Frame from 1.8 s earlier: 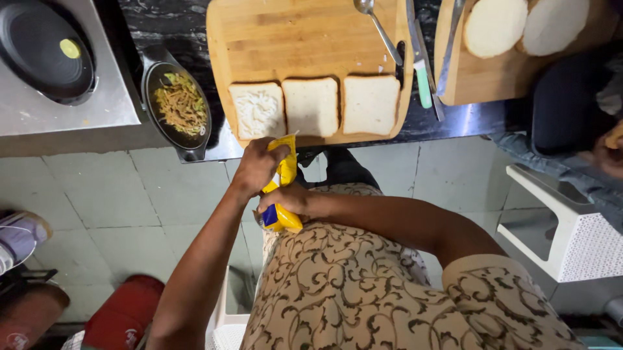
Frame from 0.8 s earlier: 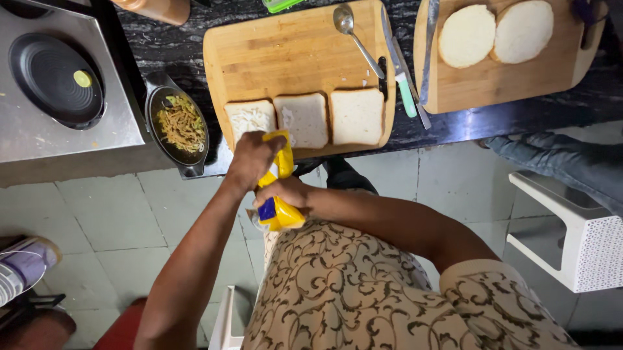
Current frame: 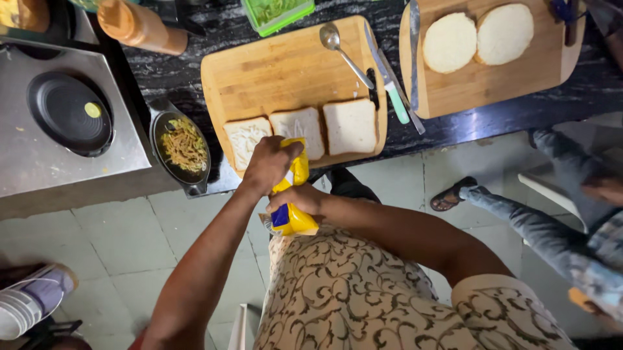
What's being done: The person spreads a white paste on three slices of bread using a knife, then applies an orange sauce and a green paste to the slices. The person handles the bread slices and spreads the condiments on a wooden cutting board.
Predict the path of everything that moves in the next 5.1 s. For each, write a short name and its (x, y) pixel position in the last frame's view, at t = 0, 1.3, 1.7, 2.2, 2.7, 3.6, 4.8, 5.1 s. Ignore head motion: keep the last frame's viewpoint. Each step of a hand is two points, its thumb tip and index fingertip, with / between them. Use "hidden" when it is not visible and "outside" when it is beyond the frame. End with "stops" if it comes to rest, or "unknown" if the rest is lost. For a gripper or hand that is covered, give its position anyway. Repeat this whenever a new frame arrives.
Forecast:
yellow mayonnaise pouch: (293, 185) (272, 176) (254, 183) (224, 201) (169, 213) (150, 221) outside outside
left hand: (292, 157)/(293, 155) (285, 152)/(289, 147) (275, 153)/(281, 150) (257, 173)/(263, 165) (243, 158)/(245, 159) (222, 171)/(230, 174) (136, 232)/(123, 225) (99, 212)/(102, 198)
right hand: (271, 208)/(270, 200) (261, 201)/(258, 191) (258, 206)/(255, 195) (260, 228)/(257, 213) (242, 217)/(240, 214) (244, 229)/(251, 210) (140, 230)/(132, 212) (78, 267)/(47, 244)

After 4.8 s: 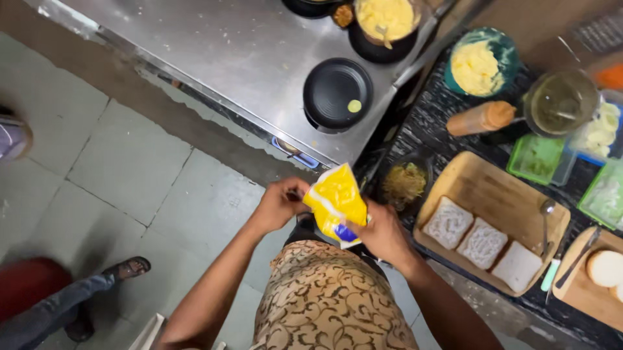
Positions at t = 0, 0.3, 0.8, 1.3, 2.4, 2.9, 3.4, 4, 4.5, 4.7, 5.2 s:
yellow mayonnaise pouch: (336, 202) (249, 132) (280, 39) (371, 92) stops
square white bread slice: (448, 223) (448, 223) (448, 223) (448, 223) (448, 223) (472, 225) (581, 272) (591, 254) outside (604, 273) outside
metal spreading knife: (578, 258) (578, 258) (578, 258) (578, 258) outside (611, 320) outside (573, 289) outside (607, 303) outside
left hand: (312, 210)/(310, 197) (299, 168)/(300, 158) (233, 40)/(239, 42) (296, 160)/(296, 160) (450, 195)/(431, 193) (477, 197)/(460, 191) (501, 189)/(589, 245) (554, 205)/(590, 201) (579, 222)/outside (574, 216)/(611, 241) (596, 195)/outside
right hand: (346, 222)/(350, 204) (282, 202)/(280, 164) (376, 248)/(380, 235) (492, 324)/(500, 326) (572, 281)/(576, 286) (539, 316)/(546, 313) (572, 326)/(575, 312) (519, 290)/(524, 276) (575, 306)/(578, 290) (552, 291)/(556, 275) (607, 312)/(616, 299)

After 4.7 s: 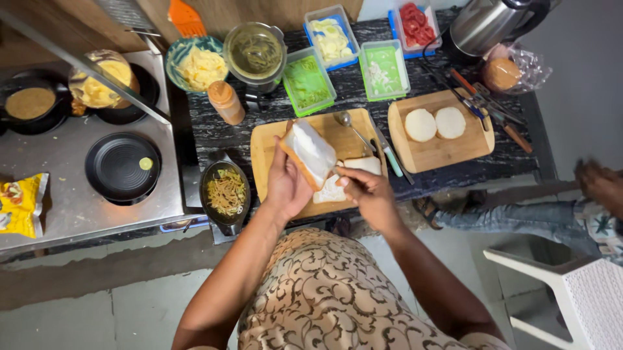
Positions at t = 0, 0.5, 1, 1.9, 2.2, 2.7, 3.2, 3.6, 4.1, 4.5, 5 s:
square white bread slice: (308, 154) (296, 144) (290, 139) (299, 172) (288, 175) (287, 176) (295, 156) (313, 153) (319, 154) (316, 154) (315, 157)
metal spreading knife: (330, 166) (330, 148) (341, 151) (330, 150) (359, 133) (321, 150) (346, 167) (324, 180) (344, 166) (336, 168) (348, 162)
left hand: (276, 138)/(313, 129) (223, 128)/(298, 116) (213, 130)/(288, 111) (215, 146)/(299, 141) (199, 155)/(289, 146) (195, 156)/(284, 142) (223, 153)/(285, 129) (281, 150)/(307, 131) (282, 147)/(314, 131) (281, 149)/(311, 134) (276, 147)/(308, 133)
right hand: (343, 182)/(338, 170) (355, 167)/(351, 155) (374, 174)/(369, 167) (365, 161)/(360, 156) (405, 138)/(396, 134) (372, 143)/(349, 142) (372, 185)/(364, 174) (339, 201)/(334, 187) (358, 191)/(356, 178) (349, 189)/(346, 176) (364, 182)/(360, 170)

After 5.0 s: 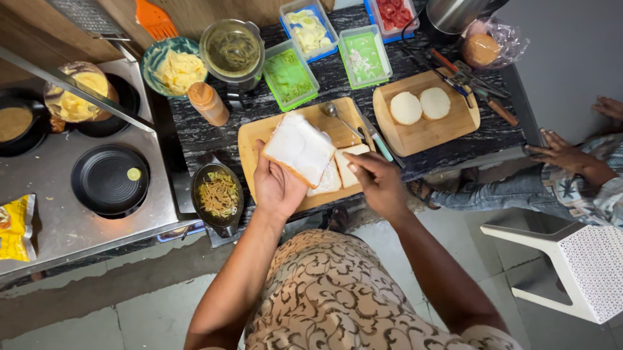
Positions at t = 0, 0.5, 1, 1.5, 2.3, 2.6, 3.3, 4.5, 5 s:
square white bread slice: (299, 149) (302, 148) (302, 152) (302, 156) (297, 155) (285, 173) (282, 161) stops
square white bread slice: (327, 178) (327, 178) (327, 178) (327, 178) (327, 178) (327, 178) (327, 178) (321, 188) (321, 198)
metal spreading knife: (334, 150) (334, 158) (332, 168) (317, 180) (280, 187) (350, 167) (364, 179) (345, 177) (334, 181)
left hand: (258, 143)/(287, 125) (226, 145)/(273, 124) (223, 151)/(280, 130) (221, 156)/(279, 138) (223, 154)/(277, 139) (215, 163)/(265, 170) (277, 199)/(281, 198) (251, 174)/(312, 171) (240, 177)/(317, 174)
right hand: (350, 168)/(344, 156) (358, 184)/(352, 173) (345, 187)/(339, 175) (334, 197)/(327, 185) (315, 206)/(307, 196) (369, 197)/(365, 185) (377, 207)/(373, 196) (380, 197)/(374, 187) (382, 188)/(371, 180)

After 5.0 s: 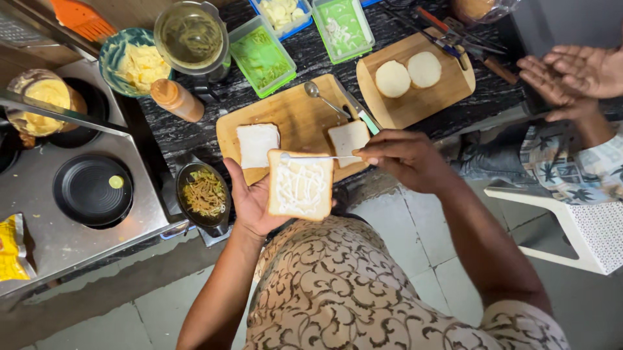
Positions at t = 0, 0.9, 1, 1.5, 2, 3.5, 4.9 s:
square white bread slice: (301, 185) (300, 131) (304, 128) (309, 130) (317, 154) (298, 131) (312, 126)
metal spreading knife: (321, 157) (334, 147) (335, 149) (328, 154) (333, 136) (327, 150) (322, 158)
left hand: (219, 164)/(302, 152) (242, 135)/(283, 108) (263, 129)/(284, 101) (285, 127)/(285, 102) (237, 126)/(314, 122) (238, 134)/(285, 106) (274, 122)/(305, 103)
right hand: (373, 160)/(360, 152) (357, 173)/(351, 161) (351, 175)/(346, 160) (345, 175)/(334, 163) (384, 155)/(367, 142) (346, 178)/(342, 162) (342, 181)/(336, 167)

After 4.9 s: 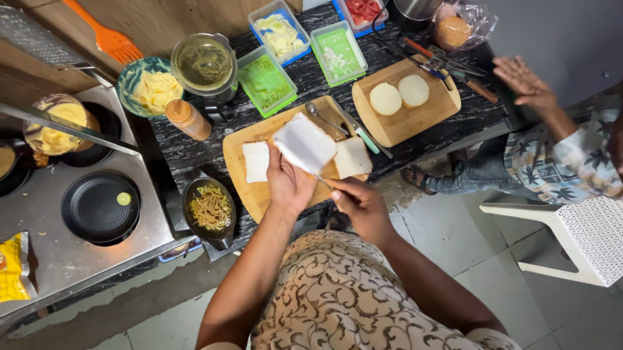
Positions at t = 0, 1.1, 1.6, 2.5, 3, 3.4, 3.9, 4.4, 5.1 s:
square white bread slice: (304, 144) (293, 152) (307, 177) (304, 156) (304, 156) (304, 156) (304, 156) (304, 156) hidden
square white bread slice: (352, 157) (352, 157) (352, 157) (357, 163) (351, 177) (321, 185) (272, 209) (264, 203) (297, 167)
metal spreading knife: (314, 174) (322, 174) (343, 187) (374, 165) (382, 166) (336, 169) (346, 160) (313, 172) (308, 181)
left hand: (270, 142)/(298, 124) (231, 153)/(281, 132) (254, 168)/(300, 161) (347, 184)/(327, 182) (341, 202)/(333, 182) (270, 176)/(308, 165) (231, 188)/(274, 176) (229, 178)/(277, 159) (242, 169)/(288, 138)
right hand: (334, 195)/(327, 182) (350, 190)/(343, 184) (374, 203)/(366, 194) (399, 187)/(391, 178) (411, 184)/(403, 175) (377, 162)/(365, 160) (392, 152)/(379, 150) (369, 161)/(345, 162) (338, 208)/(331, 193)

